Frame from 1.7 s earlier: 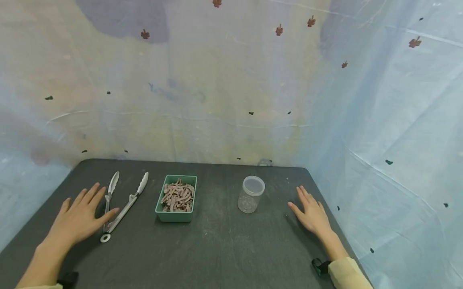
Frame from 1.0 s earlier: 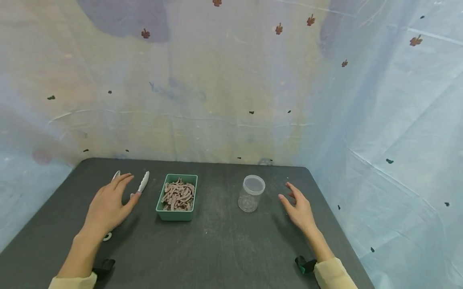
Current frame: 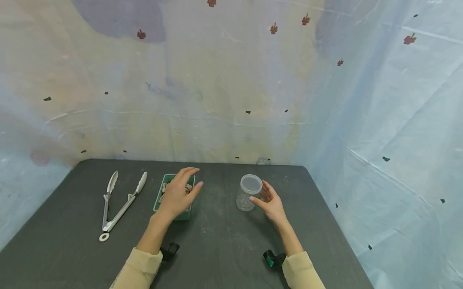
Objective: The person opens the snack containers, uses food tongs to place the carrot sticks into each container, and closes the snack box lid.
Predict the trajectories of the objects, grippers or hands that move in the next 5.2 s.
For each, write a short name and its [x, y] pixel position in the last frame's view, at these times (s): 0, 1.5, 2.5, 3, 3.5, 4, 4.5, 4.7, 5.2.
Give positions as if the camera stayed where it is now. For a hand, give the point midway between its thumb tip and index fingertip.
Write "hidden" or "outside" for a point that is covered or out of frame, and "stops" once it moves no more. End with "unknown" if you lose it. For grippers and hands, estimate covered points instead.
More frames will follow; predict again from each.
left hand: [198, 177] [250, 182] stops

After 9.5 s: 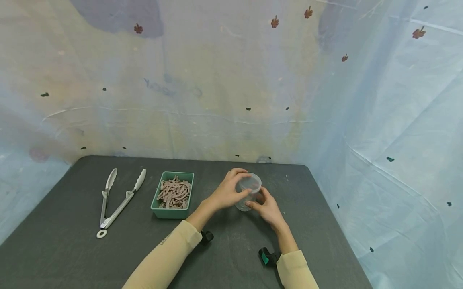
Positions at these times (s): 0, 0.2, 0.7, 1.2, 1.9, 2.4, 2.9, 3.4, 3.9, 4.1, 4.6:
round translucent plastic lid: [250, 183] [250, 183] [250, 183] [250, 183] [247, 181] [231, 187] [223, 201] [222, 211] [220, 216] stops
left hand: [249, 184] [249, 184] [249, 183] [249, 183] [246, 182] [231, 189] [222, 202] [220, 213] [218, 218] [218, 217] [213, 203]

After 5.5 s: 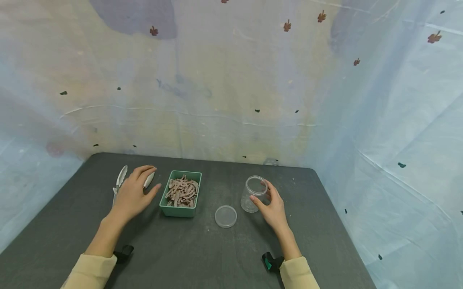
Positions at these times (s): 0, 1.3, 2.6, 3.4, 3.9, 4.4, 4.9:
metal food tongs: [119, 188] [128, 197] [122, 189] [125, 181] [138, 189] [153, 190] [157, 185]
left hand: [154, 178] [121, 193] [115, 189] [125, 177] [144, 185] [157, 189] [161, 187]

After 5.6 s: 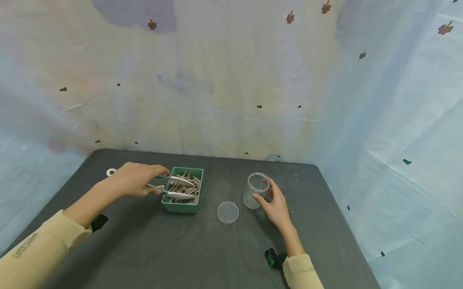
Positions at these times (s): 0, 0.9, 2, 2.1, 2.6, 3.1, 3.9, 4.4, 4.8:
metal food tongs: [158, 184] [153, 183] [144, 172] [143, 173] [143, 170] [145, 169] [162, 163] [180, 160] [195, 159]
small bunch of pinkish-brown snack sticks: hidden hidden [182, 172] [182, 172] [182, 168] [186, 167] [205, 165] [222, 164] [236, 165]
left hand: [162, 186] [154, 186] [144, 175] [143, 175] [144, 173] [145, 172] [163, 165] [181, 162] [196, 162]

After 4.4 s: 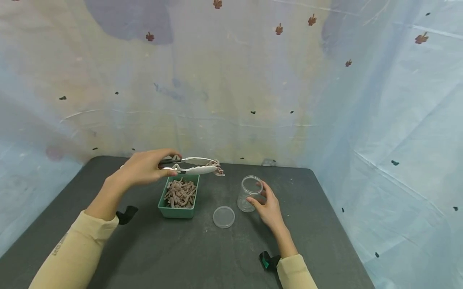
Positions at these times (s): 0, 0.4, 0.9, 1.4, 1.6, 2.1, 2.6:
metal food tongs: [176, 164] [190, 163] [206, 165] [219, 168] [222, 169] stops
small bunch of pinkish-brown snack sticks: [218, 168] [231, 169] [244, 171] [254, 179] [255, 182] [255, 184] [245, 203]
left hand: [177, 166] [191, 165] [207, 168] [220, 170] [223, 172] stops

